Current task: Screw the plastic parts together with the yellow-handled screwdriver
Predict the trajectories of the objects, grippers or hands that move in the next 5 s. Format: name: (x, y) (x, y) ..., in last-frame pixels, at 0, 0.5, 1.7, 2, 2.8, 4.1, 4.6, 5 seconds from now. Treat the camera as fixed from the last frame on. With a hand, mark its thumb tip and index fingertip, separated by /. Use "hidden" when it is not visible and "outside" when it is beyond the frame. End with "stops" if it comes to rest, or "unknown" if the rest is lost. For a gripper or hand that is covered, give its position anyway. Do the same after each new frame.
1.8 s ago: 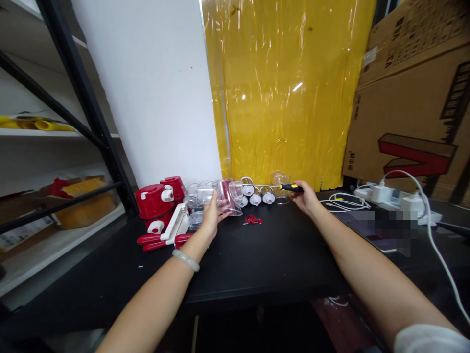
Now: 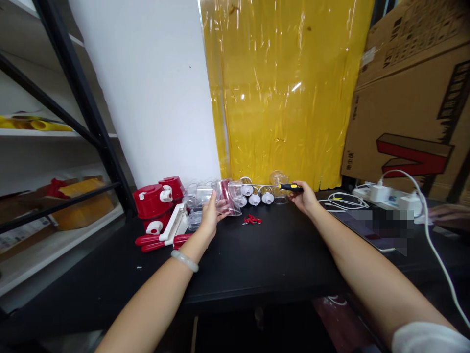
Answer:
yellow and black screwdriver: (282, 186) (282, 186) (281, 187) (281, 186) (283, 186) (286, 186) (292, 191) (290, 193)
clear plastic housing: (221, 198) (222, 198) (221, 197) (221, 197) (222, 198) (224, 199) (233, 203) (232, 203)
left hand: (215, 190)/(220, 195) (215, 190)/(220, 195) (214, 189)/(219, 195) (214, 190)/(219, 195) (215, 190)/(221, 196) (219, 191)/(224, 196) (228, 193)/(225, 198) (228, 194)/(221, 195)

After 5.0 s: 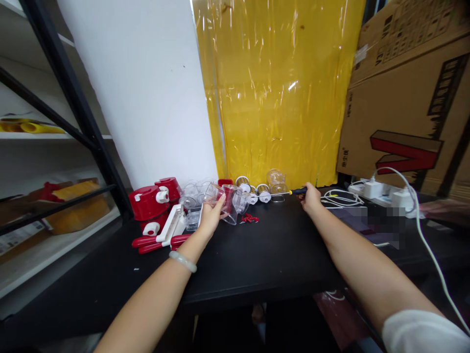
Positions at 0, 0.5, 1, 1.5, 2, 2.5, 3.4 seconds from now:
yellow and black screwdriver: (287, 192) (286, 194) (285, 196) (271, 207) (276, 207) (283, 206) (283, 206)
clear plastic housing: (229, 203) (229, 203) (227, 202) (226, 199) (229, 200) (235, 210) (243, 203)
left hand: (225, 194)/(219, 195) (233, 204)/(221, 192) (225, 195)/(216, 192) (210, 189)/(225, 196) (213, 190)/(227, 198) (225, 193)/(235, 207) (225, 192)/(240, 205)

